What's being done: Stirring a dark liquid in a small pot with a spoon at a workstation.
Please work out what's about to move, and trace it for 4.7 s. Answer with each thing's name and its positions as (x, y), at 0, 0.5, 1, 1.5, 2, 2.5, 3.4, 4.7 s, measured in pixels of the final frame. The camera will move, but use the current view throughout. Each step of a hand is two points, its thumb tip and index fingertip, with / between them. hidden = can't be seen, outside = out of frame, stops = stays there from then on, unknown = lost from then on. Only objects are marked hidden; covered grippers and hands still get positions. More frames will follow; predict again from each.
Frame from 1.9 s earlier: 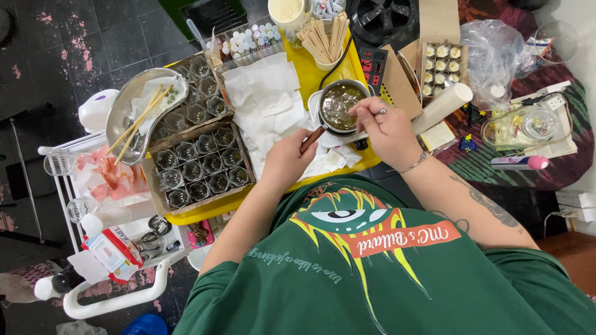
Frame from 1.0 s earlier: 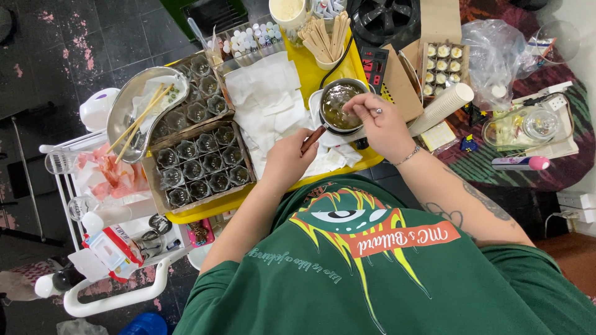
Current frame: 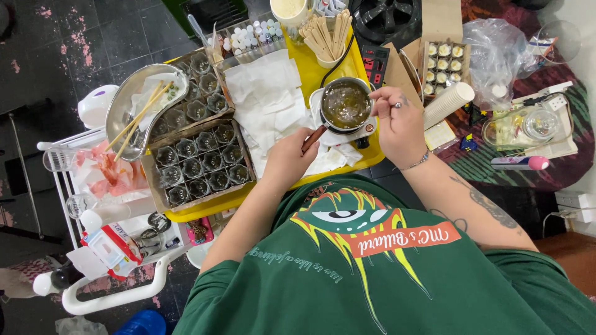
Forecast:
small metal spoon: (369, 100) (356, 105) (342, 115) (366, 112) (363, 96) (344, 108) (362, 100) (356, 104)
right hand: (380, 99)/(375, 96) (367, 108)/(359, 103) (356, 123)/(346, 119) (381, 111)/(373, 111) (379, 97)/(371, 96) (357, 111)/(349, 108) (374, 105)/(365, 104) (368, 104)/(362, 104)

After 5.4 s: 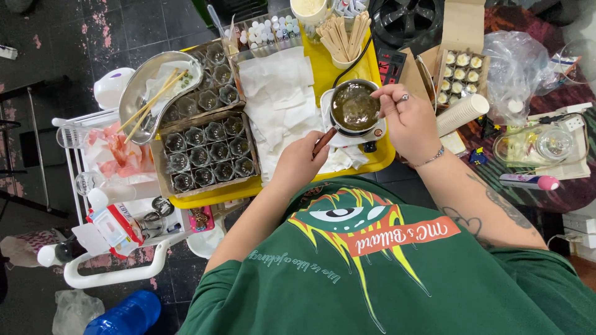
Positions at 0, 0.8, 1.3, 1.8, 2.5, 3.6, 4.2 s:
small metal spoon: (371, 97) (352, 110) (356, 108) (360, 107) (363, 109) (370, 98) (365, 98)
right hand: (383, 97)/(376, 98) (362, 110)/(355, 111) (367, 109)/(360, 111) (370, 107)/(366, 108) (376, 108)/(368, 110) (381, 98)/(375, 101) (378, 99)/(370, 100)

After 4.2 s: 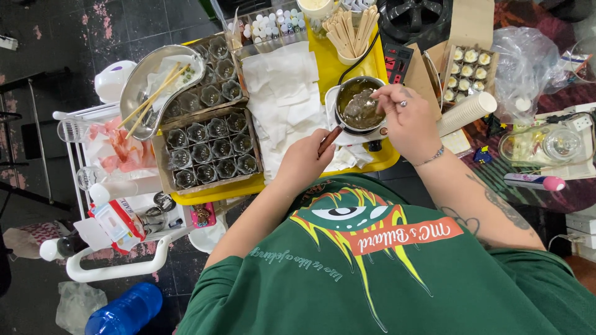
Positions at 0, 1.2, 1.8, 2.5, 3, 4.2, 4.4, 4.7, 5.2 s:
small metal spoon: (371, 97) (372, 96) (375, 96) (369, 105) (375, 98) (381, 107) (401, 106) (382, 119) (386, 115)
left hand: (334, 147)/(329, 140) (335, 147)/(330, 139) (335, 148)/(330, 140) (335, 148)/(330, 141) (335, 149)/(330, 141) (346, 145)/(341, 138) stops
right hand: (384, 98)/(376, 99) (386, 98)/(377, 100) (387, 101)/(379, 99) (380, 106)/(373, 105) (386, 99)/(380, 99) (399, 106)/(392, 110) (413, 100)/(409, 106) (392, 120)/(386, 123) (395, 114)/(392, 112)

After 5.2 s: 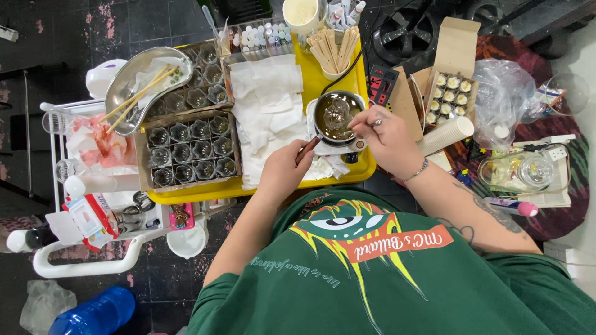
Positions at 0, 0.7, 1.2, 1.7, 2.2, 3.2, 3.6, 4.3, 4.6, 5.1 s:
small metal spoon: (349, 128) (342, 121) (345, 113) (339, 107) (334, 115) (340, 118) (331, 116) (339, 111) (336, 116) (349, 116)
right hand: (358, 127)/(355, 125) (352, 121)/(347, 122) (360, 114)/(353, 112) (351, 108)/(344, 109) (346, 114)/(340, 116) (354, 118)/(348, 116) (350, 125)/(338, 115) (350, 117)/(344, 111) (346, 124)/(340, 117) (361, 119)/(354, 118)

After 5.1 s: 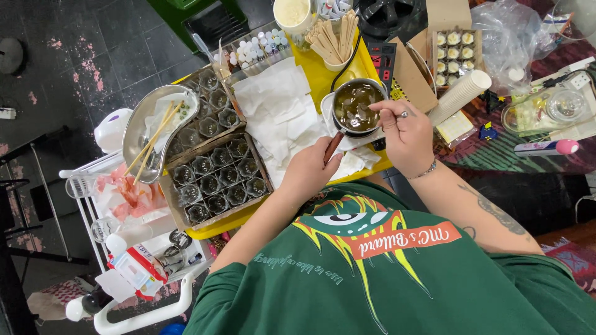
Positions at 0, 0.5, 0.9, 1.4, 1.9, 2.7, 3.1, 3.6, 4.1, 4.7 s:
small metal spoon: (370, 109) (368, 104) (349, 119) (371, 100) (369, 100) (355, 104) (364, 97) (363, 96) (352, 103) (347, 108)
right hand: (383, 109)/(375, 109) (383, 101)/(376, 101) (361, 120)/(353, 119) (385, 99)/(374, 101) (382, 100)/(372, 99) (367, 104)/(358, 106) (377, 96)/(369, 95) (377, 96)/(369, 93) (363, 100)/(356, 100) (361, 107)/(353, 107)

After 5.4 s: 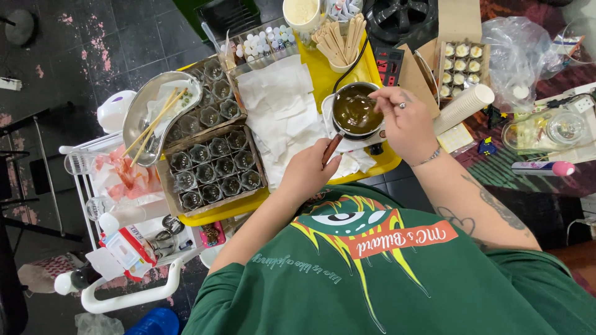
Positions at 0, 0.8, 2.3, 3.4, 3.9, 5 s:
small metal spoon: (371, 98) (364, 103) (351, 114) (355, 110) stops
right hand: (381, 99)/(376, 96) (376, 105)/(369, 114) (361, 112)/(354, 114) (365, 109)/(359, 109) stops

